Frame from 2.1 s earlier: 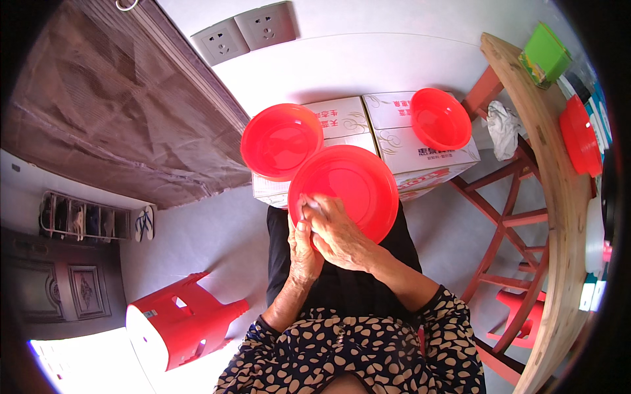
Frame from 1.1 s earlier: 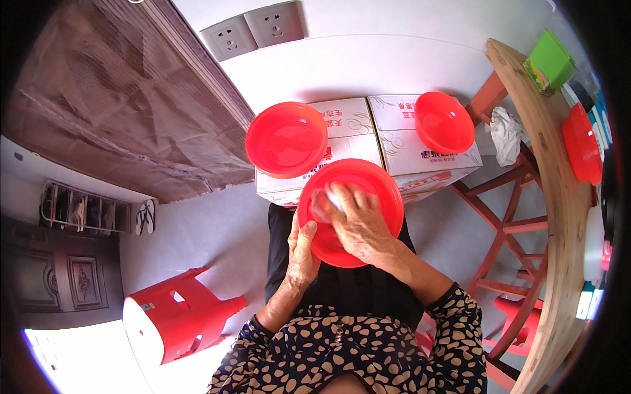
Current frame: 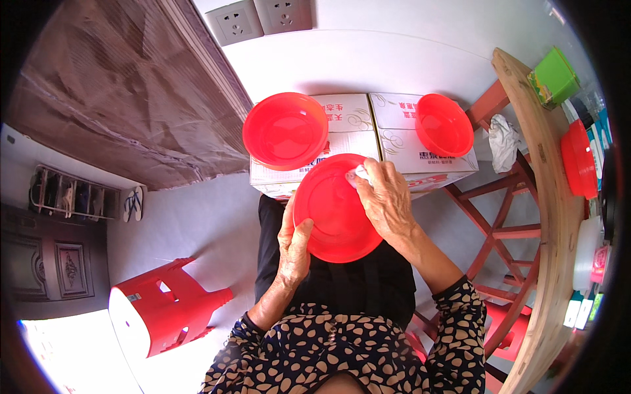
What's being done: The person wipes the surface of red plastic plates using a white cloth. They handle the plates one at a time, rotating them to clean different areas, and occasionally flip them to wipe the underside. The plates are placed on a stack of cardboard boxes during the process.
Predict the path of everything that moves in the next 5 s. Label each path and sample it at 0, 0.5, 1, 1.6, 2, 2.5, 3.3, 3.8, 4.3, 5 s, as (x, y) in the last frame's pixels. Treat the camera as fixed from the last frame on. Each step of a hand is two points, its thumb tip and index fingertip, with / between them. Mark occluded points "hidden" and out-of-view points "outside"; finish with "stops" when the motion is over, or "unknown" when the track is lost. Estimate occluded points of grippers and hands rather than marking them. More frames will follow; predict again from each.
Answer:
red plastic bowl: (341, 208) (346, 208) (334, 197) (331, 197) (330, 212) (275, 189) (283, 121) (288, 132) (285, 127) (285, 127)
red plastic bowl: (445, 125) (445, 125) (445, 125) (445, 125) (445, 125) (445, 125) (445, 125) (445, 125) (445, 125) (430, 130)
white cloth: (359, 175) (346, 163) (304, 226) (306, 215) (348, 229) (358, 144) (364, 139) stops
left hand: (308, 220)/(300, 191) (306, 214)/(304, 191) (273, 215)/(295, 203) (291, 214)/(289, 192) (294, 223)/(282, 191) (235, 212)/(237, 191) (243, 125)/(237, 120) (248, 133)/(242, 129) (251, 137)/(242, 126) (410, 131)/(396, 121)
right hand: (357, 183)/(363, 180) (348, 173)/(346, 154) (308, 238)/(299, 224) (311, 237)/(300, 218) (353, 240)/(350, 236) (350, 154)/(353, 131) (327, 114)/(328, 87) (322, 122)/(326, 102) (354, 135)/(361, 121) (460, 137)/(464, 140)

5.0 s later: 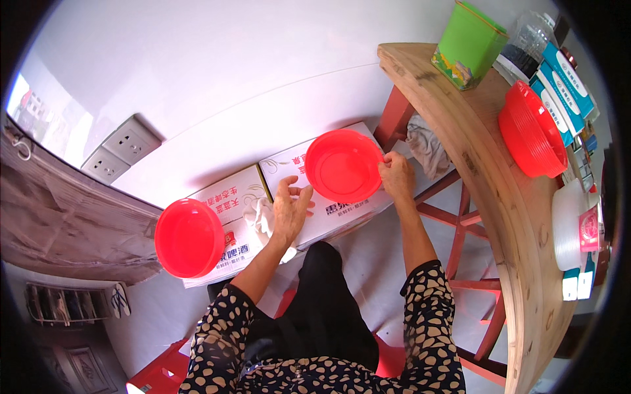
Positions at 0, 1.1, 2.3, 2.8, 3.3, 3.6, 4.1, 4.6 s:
red plastic bowl: (344, 165) (341, 170) (219, 277) (250, 272) (260, 275) (268, 278) stops
white cloth: (263, 222) (263, 222) (276, 229) (259, 281) (252, 267) (235, 304) (237, 283) (251, 318)
left hand: (311, 188)/(297, 179) (307, 178)/(301, 176) (203, 307)/(184, 286) (222, 300)/(212, 279) (229, 300)/(221, 278) (233, 299)/(231, 278) (230, 299)/(231, 278) (222, 300)/(225, 280)
right hand: (378, 162)/(384, 161) (378, 167)/(381, 167) (293, 221)/(284, 213) (278, 284)/(276, 279) (272, 269)/(265, 262) (263, 313)/(246, 309) (254, 279)/(238, 267) (273, 318)/(261, 312)

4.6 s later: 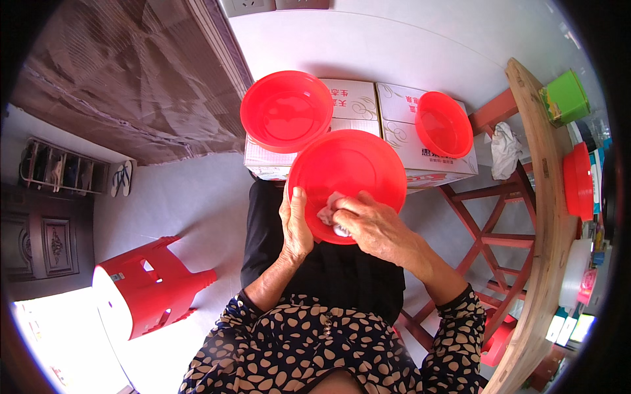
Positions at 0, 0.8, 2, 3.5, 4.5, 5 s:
red plastic bowl: (347, 185) (336, 180) (337, 173) (345, 182) (354, 204) (360, 207)
white cloth: (335, 214) (334, 211) (323, 213) (367, 153) (376, 168) (366, 175)
left hand: (295, 188)/(301, 170) (281, 186)/(289, 169) (319, 214)/(315, 186) (322, 206)/(314, 174) (321, 215)/(321, 179) (328, 216)/(328, 182)
right hand: (344, 228)/(336, 216) (336, 223)/(335, 213) (317, 229)/(318, 212) (375, 176)/(373, 164) (357, 173)/(348, 162) (364, 173)/(364, 160)

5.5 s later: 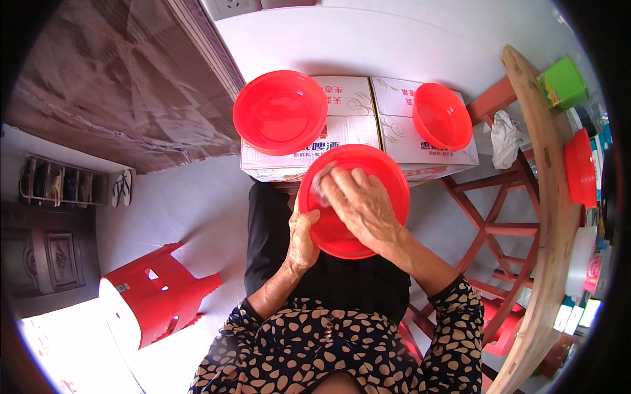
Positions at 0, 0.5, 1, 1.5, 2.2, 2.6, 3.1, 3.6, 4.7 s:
red plastic bowl: (353, 201) (348, 196) (348, 199) (341, 195) (344, 191) (342, 198) (346, 196) (327, 189) (328, 191)
white cloth: (324, 184) (318, 187) (321, 181) (308, 225) (305, 184) (316, 236) (326, 170) (313, 221) (344, 214)
left hand: (315, 214)/(314, 184) (305, 205)/(309, 182) (283, 200)/(310, 182) (271, 198)/(302, 189) (280, 198)/(301, 178) (276, 200)/(299, 183) (295, 209)/(299, 180) (273, 204)/(283, 180) (275, 197)/(285, 174)
right hand: (343, 200)/(331, 178) (322, 191)/(318, 168) (321, 186)/(321, 158) (322, 235)/(312, 225) (314, 191)/(306, 166) (329, 242)/(312, 236) (330, 181)/(324, 155) (324, 243)/(319, 232) (340, 237)/(343, 232)

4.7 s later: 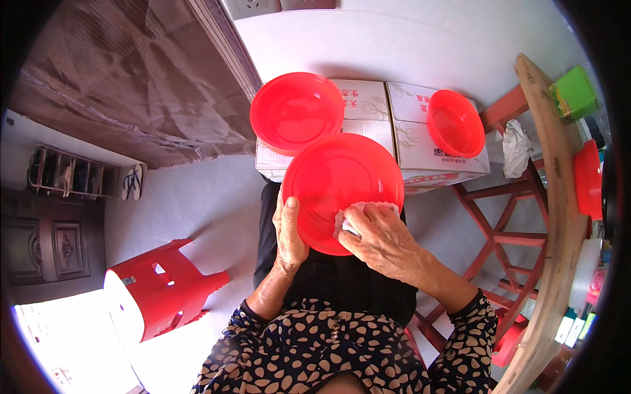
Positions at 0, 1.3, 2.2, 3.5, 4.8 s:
red plastic bowl: (342, 193) (367, 197) (368, 206) (357, 211) (352, 182)
white cloth: (357, 217) (378, 165) (362, 213) (368, 178) (348, 200)
left hand: (290, 197)/(300, 175) (369, 233)/(374, 219) (376, 245)/(374, 218) (360, 248)/(358, 228) (324, 197)/(332, 178)
right hand: (352, 239)/(355, 235) (373, 170)/(376, 159) (358, 221)/(354, 218) (368, 174)/(370, 166) (346, 220)/(352, 191)

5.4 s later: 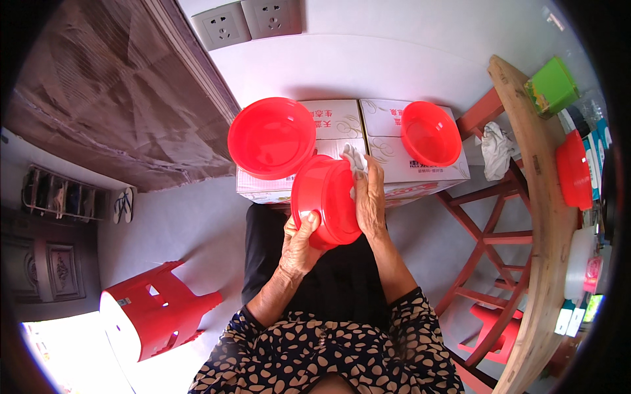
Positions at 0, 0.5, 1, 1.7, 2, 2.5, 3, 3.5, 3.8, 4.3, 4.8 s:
red plastic bowl: (327, 201) (330, 195) (337, 200) (346, 204) (342, 203) (351, 220) (347, 203) (336, 211) (340, 197) (345, 214) (338, 220)
white cloth: (354, 167) (334, 219) (347, 175) (363, 159) (338, 200) (367, 182) (340, 213) (350, 186) (315, 226) (378, 188) (344, 212)
left hand: (311, 216)/(319, 199) (324, 225)/(324, 203) (344, 234)/(342, 214) (350, 250)/(351, 232) (346, 249)/(347, 233) (350, 264)/(352, 240) (350, 253)/(346, 230) (348, 251)/(343, 231) (342, 249)/(335, 221) (347, 262)/(343, 244) (347, 266)/(343, 246)
right hand: (358, 176)/(361, 158) (328, 229)/(334, 215) (348, 193)/(343, 179) (361, 167)/(355, 158) (340, 216)/(335, 204) (368, 193)/(364, 188) (336, 230)/(333, 217) (345, 199)/(342, 186) (324, 236)/(315, 222) (375, 177)/(369, 171) (348, 225)/(345, 212)

